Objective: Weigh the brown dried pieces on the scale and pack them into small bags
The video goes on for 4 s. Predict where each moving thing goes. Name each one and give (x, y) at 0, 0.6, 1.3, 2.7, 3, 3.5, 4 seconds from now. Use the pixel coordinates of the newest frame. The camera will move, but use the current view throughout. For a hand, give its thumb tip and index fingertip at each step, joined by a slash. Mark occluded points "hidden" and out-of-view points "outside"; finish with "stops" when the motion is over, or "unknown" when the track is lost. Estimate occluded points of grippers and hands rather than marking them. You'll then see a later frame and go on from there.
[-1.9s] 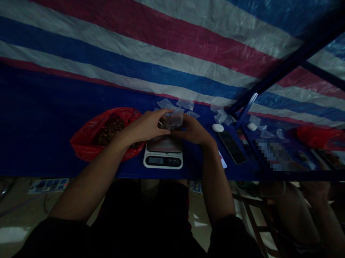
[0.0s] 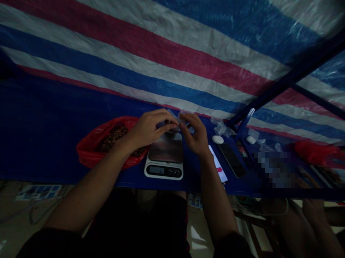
small clear plastic cup: (184, 123) (185, 119) (186, 117) (186, 117) (185, 118) (177, 137) (171, 136)
small clear bag with brown pieces: (172, 128) (172, 125) (175, 123) (171, 124) (166, 121) (149, 116) hidden
left hand: (177, 126)/(178, 126) (174, 123)/(174, 124) (174, 120)/(174, 120) (173, 120)/(174, 118) (163, 112)/(163, 113) (153, 108)/(153, 111) (154, 112)/(157, 108)
right hand: (180, 125)/(177, 115) (179, 122)/(176, 121) (188, 118)/(186, 119) (197, 114)/(190, 113) (188, 120)/(186, 110) (168, 138)/(168, 137) (182, 128)/(175, 127)

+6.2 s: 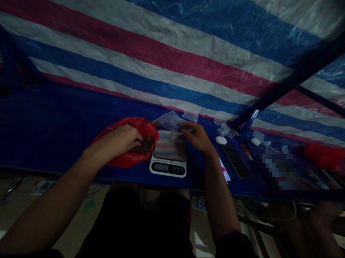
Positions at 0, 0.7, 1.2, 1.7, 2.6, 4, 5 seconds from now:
right hand: (181, 131)/(178, 128) (187, 133)/(190, 122) (188, 123)/(187, 121) (187, 124)/(185, 124) (185, 128)/(185, 124) (184, 129)/(183, 127) (183, 130)/(181, 128)

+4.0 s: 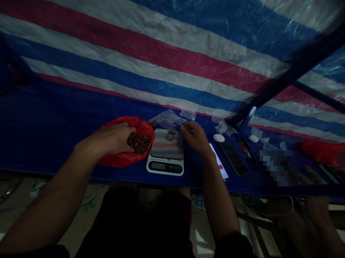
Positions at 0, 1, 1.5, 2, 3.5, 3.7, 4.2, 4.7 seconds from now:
left hand: (133, 147)/(133, 142) (128, 138)/(134, 141) (125, 142)/(130, 146) (136, 131)/(143, 134) (171, 134)/(180, 132) (172, 134)/(181, 131) (171, 123)/(179, 126) (129, 147)/(130, 147)

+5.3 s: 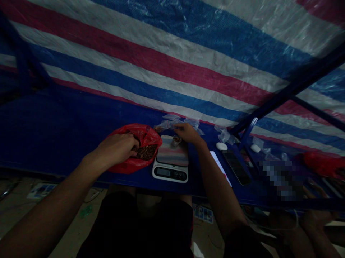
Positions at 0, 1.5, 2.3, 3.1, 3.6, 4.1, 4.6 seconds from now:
left hand: (135, 152)/(136, 153) (146, 141)/(145, 141) (138, 151)/(139, 149) (137, 153)/(138, 151) (135, 149)/(137, 150) (128, 148)/(133, 150) (133, 144)/(137, 145)

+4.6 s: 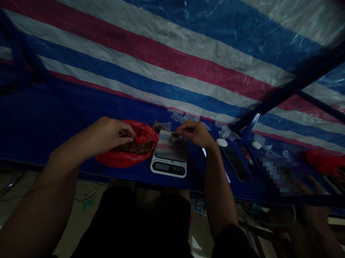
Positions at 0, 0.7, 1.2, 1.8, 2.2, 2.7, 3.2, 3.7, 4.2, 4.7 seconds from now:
white digital scale: (170, 154) (170, 154) (170, 154) (170, 154) (170, 154) (170, 154) (170, 154) (170, 154) (167, 157) (166, 160)
left hand: (131, 138)/(135, 139) (178, 133)/(181, 135) (178, 133)/(184, 133) (176, 128)/(184, 128) (165, 123)/(172, 124) (156, 126)/(165, 126) (145, 120)/(149, 121) (157, 126)/(161, 127) (165, 148)/(165, 150) (166, 146)/(164, 149)
right hand: (177, 131)/(176, 133) (181, 121)/(179, 125) (181, 121)/(180, 125) (180, 124)/(178, 132) (184, 118)/(176, 130) (181, 124)/(179, 131) (181, 122)/(177, 132) (179, 122)/(175, 132) (179, 126)/(175, 134) (181, 139)/(175, 137)

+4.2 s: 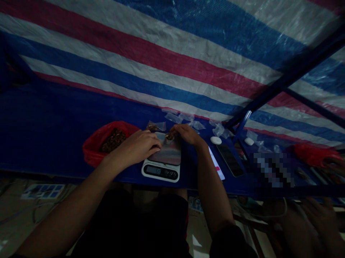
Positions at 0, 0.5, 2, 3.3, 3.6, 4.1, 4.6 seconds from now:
small clear plastic cup: (169, 138) (169, 138) (169, 138) (171, 137) (174, 132) (177, 119) (171, 121)
small clear bag with brown pieces: (156, 127) (156, 127) (156, 127) hidden (162, 122) (164, 119) (163, 121)
left hand: (160, 148)/(160, 151) (160, 147)/(159, 149) (157, 188)/(164, 184) unknown
right hand: (174, 126)/(170, 134) (176, 138)/(170, 137) (174, 137)/(170, 136) (170, 141)/(169, 132) (171, 135)/(172, 129) (173, 124)/(173, 118) (169, 128)/(167, 117)

